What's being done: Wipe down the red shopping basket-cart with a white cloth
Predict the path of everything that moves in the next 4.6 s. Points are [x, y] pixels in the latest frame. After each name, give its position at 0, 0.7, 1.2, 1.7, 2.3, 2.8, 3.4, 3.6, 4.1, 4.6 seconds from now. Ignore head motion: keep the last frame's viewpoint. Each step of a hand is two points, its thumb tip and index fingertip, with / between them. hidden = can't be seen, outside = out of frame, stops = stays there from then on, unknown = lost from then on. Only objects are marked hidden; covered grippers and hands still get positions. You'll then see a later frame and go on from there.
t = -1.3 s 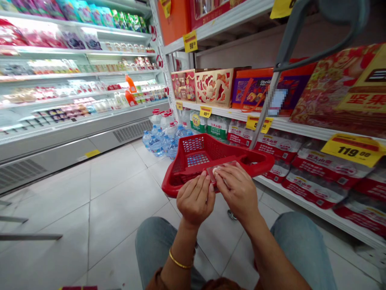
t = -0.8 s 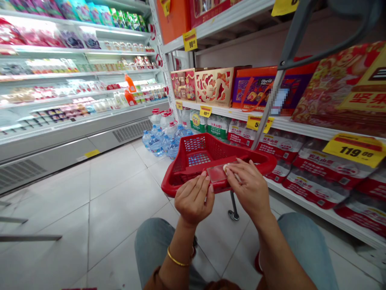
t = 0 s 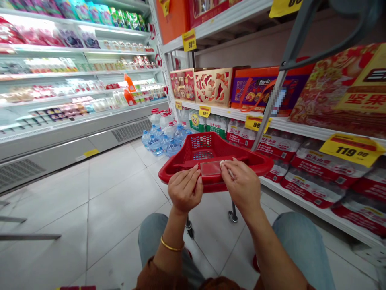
white cloth: [222, 164] [213, 166] [214, 166] [224, 165] [211, 167] [221, 168] [211, 169] [215, 170] [232, 168] [241, 166]
left hand: [199, 179]/[203, 172] [205, 174]/[208, 163] [211, 176]/[214, 167] [211, 176]/[214, 168] [209, 176]/[213, 166] [210, 177]/[213, 169] [209, 176]/[212, 167] [210, 177]/[212, 168] [208, 176]/[212, 168] [208, 173]/[211, 166]
right hand: [223, 166]/[221, 163] [214, 169]/[212, 165] [216, 171]/[211, 166] [227, 169]/[224, 165] [213, 174]/[208, 168] [222, 174]/[220, 169] [213, 177]/[210, 171] [217, 177]/[214, 171] [235, 173]/[233, 169] [242, 170]/[240, 166]

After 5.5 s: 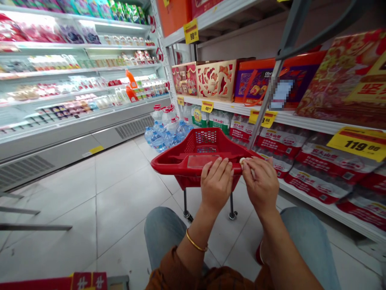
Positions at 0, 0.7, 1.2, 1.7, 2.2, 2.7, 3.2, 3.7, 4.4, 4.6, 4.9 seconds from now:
red shopping basket-cart: [207, 155] [206, 156] [204, 156] [202, 156] [203, 156] [202, 156] [200, 156] [198, 157] [196, 156] stops
white cloth: [242, 161] [236, 161] [240, 161] [249, 157] [224, 165] [239, 161] [244, 162] [235, 162] [229, 167] stops
left hand: [232, 173]/[235, 163] [230, 171]/[233, 162] [228, 172]/[230, 164] [225, 171]/[228, 164] [220, 172]/[225, 164] [221, 172]/[226, 165] [215, 171]/[220, 166] [214, 170]/[217, 164] [228, 176]/[232, 171] [227, 176]/[231, 173] [224, 177]/[229, 175]
right hand: [244, 166]/[242, 162] [238, 167]/[235, 161] [240, 166]/[238, 162] [254, 158]/[251, 156] [224, 172]/[221, 166] [241, 164]/[238, 162] [247, 159]/[243, 158] [238, 162]/[235, 161] [233, 169]/[229, 168] [233, 166]/[230, 164] [233, 163]/[228, 160]

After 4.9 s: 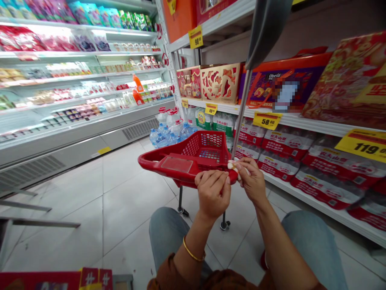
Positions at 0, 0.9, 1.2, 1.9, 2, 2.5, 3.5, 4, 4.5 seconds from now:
red shopping basket-cart: [197, 158] [197, 158] [198, 158] [200, 157] [201, 157] [213, 156] [222, 156] [226, 156] [228, 158]
white cloth: [232, 165] [229, 172] [227, 170] [228, 168] [227, 169] [223, 173] [228, 174] [223, 173] [221, 176]
left hand: [228, 178]/[232, 176] [225, 179]/[229, 179] [226, 179]/[230, 179] [221, 181]/[228, 183] [219, 182]/[226, 184] [212, 181]/[215, 184] [221, 185]/[225, 181] [212, 186]/[217, 184] [206, 186]/[210, 184]
right hand: [237, 164]/[232, 162] [230, 176]/[227, 174] [231, 172]/[228, 170] [233, 166]/[228, 165] [232, 168]/[227, 167] [228, 175]/[224, 172] [231, 178]/[228, 173] [228, 174]/[221, 171] [223, 178]/[217, 171]

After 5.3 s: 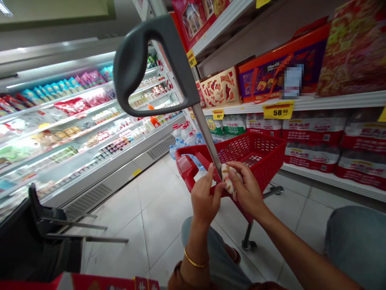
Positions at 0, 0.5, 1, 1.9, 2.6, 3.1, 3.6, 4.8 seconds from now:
red shopping basket-cart: [236, 164] [232, 166] [232, 166] [232, 166] [232, 166] [239, 168] [239, 166] [244, 164]
white cloth: [228, 180] [225, 182] [227, 182] [226, 183] [227, 182] [211, 120] [215, 125] [220, 137]
left hand: [223, 184]/[213, 164] [227, 187]/[221, 171] [230, 188]/[222, 171] [230, 188]/[222, 171] [222, 184]/[213, 164] [202, 138]/[201, 112] [205, 139]/[209, 113] [211, 145]/[221, 126]
right hand: [231, 172]/[226, 165] [232, 186]/[236, 185] [239, 191]/[239, 173] [229, 176]/[237, 183] [229, 190]/[226, 171] [219, 131]/[212, 106] [210, 141]/[202, 130] [210, 114]/[208, 123]

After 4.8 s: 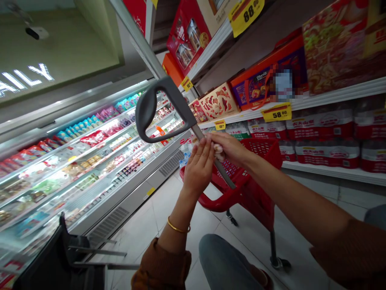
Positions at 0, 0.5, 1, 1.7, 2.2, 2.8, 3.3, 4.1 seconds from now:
red shopping basket-cart: [243, 173] [244, 172] [244, 173] [243, 171] [250, 165] [251, 164] [252, 163] [252, 161]
white cloth: [218, 151] [229, 170] [244, 190] [249, 191] [255, 193] [251, 186] [251, 185] [253, 176]
left hand: [212, 159]/[216, 142] [220, 172]/[228, 157] [238, 192]/[242, 178] [245, 200]/[249, 188] [250, 194]/[252, 185] [246, 189]/[249, 181] [246, 185]/[249, 180] [247, 185]/[251, 178]
right hand: [206, 133]/[206, 140] [223, 150]/[222, 164] [238, 175]/[232, 182] [250, 197]/[244, 183] [260, 195]/[253, 186] [247, 196]/[248, 179] [248, 195]/[246, 182] [250, 187]/[253, 173]

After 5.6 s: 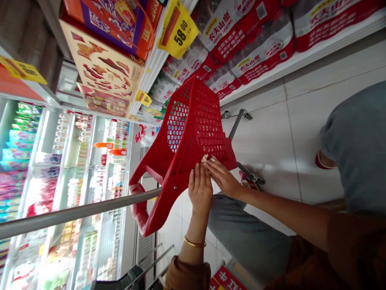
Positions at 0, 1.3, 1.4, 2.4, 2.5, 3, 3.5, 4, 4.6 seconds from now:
white cloth: [207, 160] [214, 154] [216, 154] [227, 158] [229, 158] [224, 154] [227, 155] [233, 156] [216, 147]
left hand: [208, 178]/[207, 164] [209, 176]/[210, 165] [210, 175]/[210, 163] [221, 171]/[221, 159] [222, 171]/[222, 159] [226, 170]/[225, 159] [226, 169]/[226, 158] [226, 169]/[225, 159] [216, 162]/[214, 151]
right hand: [211, 176]/[205, 163] [215, 163]/[211, 152] [217, 163]/[212, 152] [229, 170]/[226, 160] [230, 170]/[227, 159] [227, 165]/[224, 153] [229, 168]/[225, 157] [232, 164]/[231, 153] [218, 161]/[216, 148]

